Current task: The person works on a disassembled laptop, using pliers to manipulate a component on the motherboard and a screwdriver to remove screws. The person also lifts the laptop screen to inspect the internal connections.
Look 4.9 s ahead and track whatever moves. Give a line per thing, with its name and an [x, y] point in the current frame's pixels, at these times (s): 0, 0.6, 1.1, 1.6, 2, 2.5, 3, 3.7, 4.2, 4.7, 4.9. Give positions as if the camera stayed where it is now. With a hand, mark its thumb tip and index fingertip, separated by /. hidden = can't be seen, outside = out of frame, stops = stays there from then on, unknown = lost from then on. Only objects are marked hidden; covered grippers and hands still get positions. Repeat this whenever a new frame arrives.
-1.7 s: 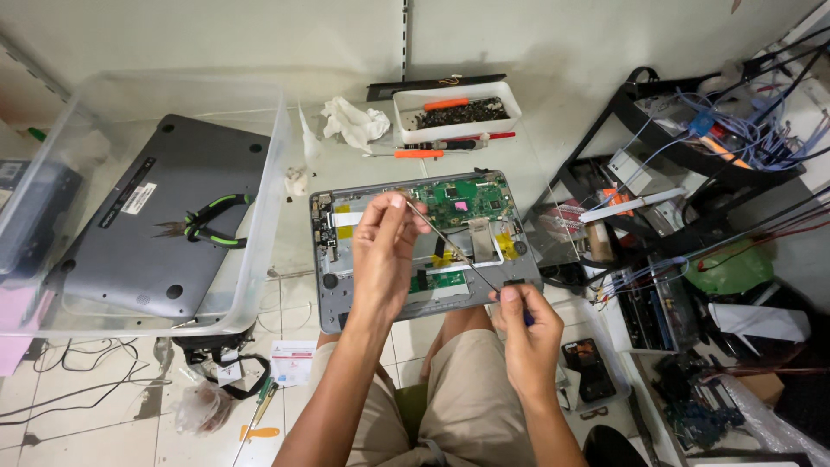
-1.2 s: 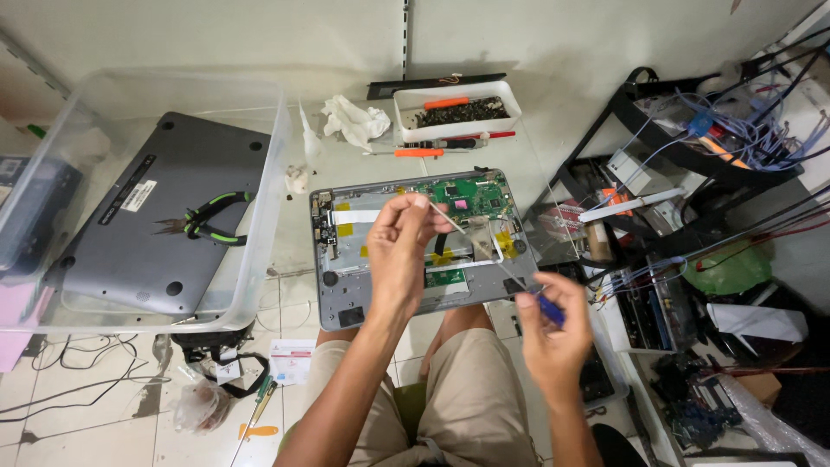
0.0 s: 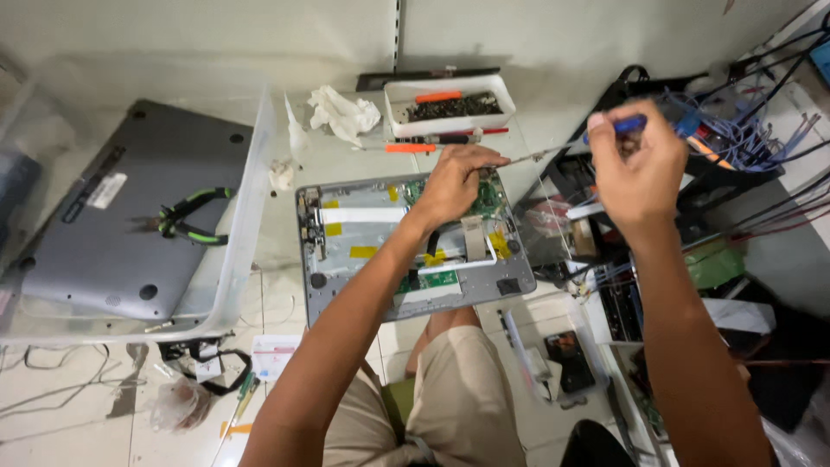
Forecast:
long blue-handled screwdriver: [568, 144] [561, 138] [556, 134] [552, 131] [549, 128] [539, 124] [528, 110] [525, 119] [521, 120] stops
left hand: [471, 172]/[508, 163] [469, 171]/[506, 162] [470, 173]/[503, 162] [473, 173]/[503, 162] [475, 172]/[502, 162] [478, 172]/[499, 164] [473, 174]/[495, 166] [474, 176]/[492, 158] [463, 180]/[483, 175] stops
right hand: [599, 117]/[606, 128] [582, 110]/[589, 125] [574, 105]/[582, 122] [570, 100]/[577, 119] [562, 98]/[576, 115] [548, 99]/[561, 109] [530, 91]/[545, 85] [534, 98]/[551, 95] [509, 83]/[576, 97] [516, 115]/[536, 105] [520, 92]/[561, 106]

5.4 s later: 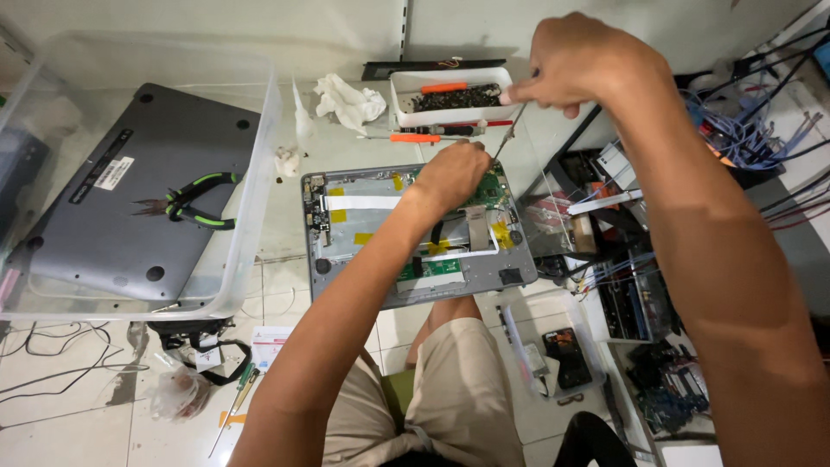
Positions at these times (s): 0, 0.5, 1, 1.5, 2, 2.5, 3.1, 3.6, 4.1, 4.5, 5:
long blue-handled screwdriver: [521, 110] [526, 113] [521, 110] [522, 111] [523, 113] [528, 110] [529, 110] [543, 113] [537, 113] [536, 112] [530, 110]
left hand: [463, 162]/[473, 172] [468, 166]/[475, 174] [468, 169]/[476, 177] [469, 169]/[478, 175] [469, 170]/[480, 175] [454, 175]/[479, 163] [459, 174]/[479, 162] [461, 172]/[479, 156] [460, 173]/[492, 157] stops
right hand: [505, 97]/[563, 112] [528, 110]/[559, 94] [528, 101]/[544, 91] [521, 92]/[563, 106] [515, 108]/[559, 109] [531, 109]/[553, 81] [527, 102]/[552, 97] [554, 98]/[569, 98] [543, 101]/[560, 103] [545, 102]/[561, 104] [544, 102]/[545, 86]

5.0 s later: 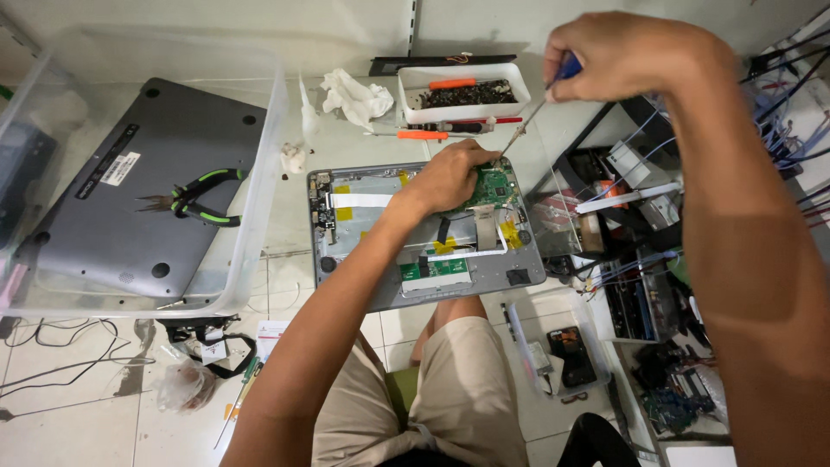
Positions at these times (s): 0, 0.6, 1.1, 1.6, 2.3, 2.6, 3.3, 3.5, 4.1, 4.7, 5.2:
long blue-handled screwdriver: [539, 106] [522, 107] [527, 111] [526, 111] [527, 117] [524, 118] [561, 105] [556, 130] [551, 175] [549, 184] [549, 191]
left hand: [466, 170]/[501, 153] [467, 170]/[498, 154] [465, 171]/[497, 154] [465, 172]/[494, 156] [470, 177]/[484, 177] [463, 178]/[484, 179] [469, 160]/[482, 145] [479, 152]/[487, 131] [492, 189]/[499, 170] [494, 198]/[496, 183] [492, 201]/[489, 201]
right hand: [555, 98]/[556, 82] [533, 93]/[535, 90] [538, 101]/[552, 90] [537, 100]/[551, 93] [524, 85]/[577, 116] [534, 105]/[549, 89] [592, 79]/[588, 81] [594, 117]/[590, 116] [577, 164]/[579, 158] [577, 180]/[579, 162] [573, 189]/[579, 174]

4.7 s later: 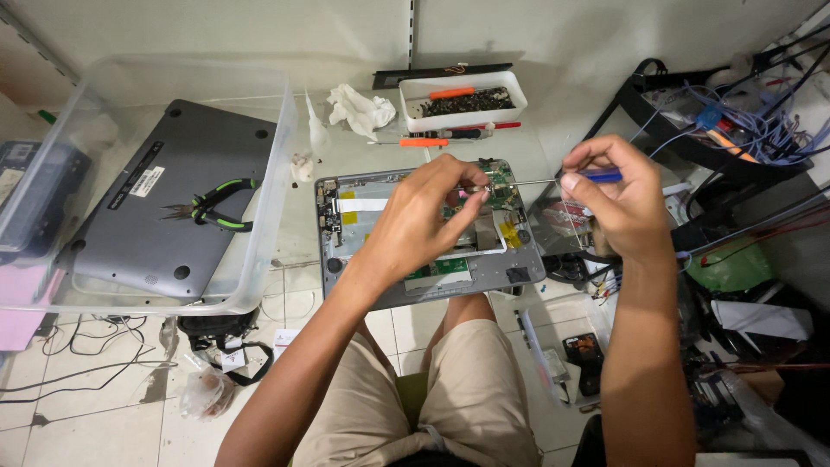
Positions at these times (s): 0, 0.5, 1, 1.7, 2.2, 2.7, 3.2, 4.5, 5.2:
long blue-handled screwdriver: [539, 182] [539, 187] [534, 196] [536, 202] [536, 203] [532, 207] [528, 209] [535, 215] [521, 227]
left hand: [485, 195]/[486, 181] [482, 198]/[480, 198] [477, 198]/[472, 198] [479, 206]/[485, 199] [479, 212]/[484, 198] [476, 214]/[479, 201] [474, 218]/[473, 203] [415, 163]/[422, 162] [437, 180]/[443, 177]
right hand: [568, 178]/[570, 161] [565, 187]/[571, 171] [560, 196]/[567, 185] [570, 205]/[580, 189] [563, 208]/[577, 195] [563, 205]/[572, 194] [561, 207]/[567, 197] [578, 235]/[580, 225] [565, 249]/[563, 243]

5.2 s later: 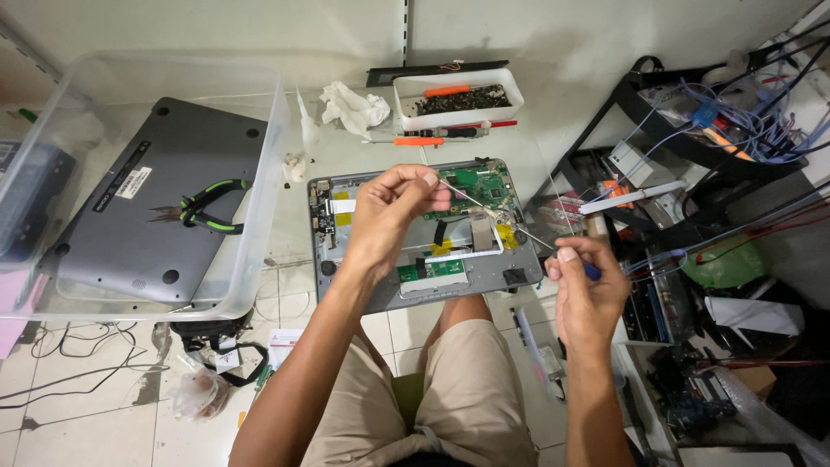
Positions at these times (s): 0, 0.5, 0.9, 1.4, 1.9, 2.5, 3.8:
long blue-handled screwdriver: [519, 228] [512, 230] [526, 222] [634, 161] [579, 123] [552, 167] [621, 141]
left hand: [434, 180]/[439, 177] [431, 184]/[431, 181] [436, 182]/[439, 178] [451, 178]/[443, 159] [452, 186]/[438, 160] [452, 177]/[432, 168] [458, 150]/[426, 143]
right hand: [563, 250]/[560, 244] [556, 254]/[556, 246] [576, 245]/[577, 239] [680, 159]/[687, 164] [609, 91]/[616, 104] [599, 190]/[586, 190] [673, 209]/[646, 196]

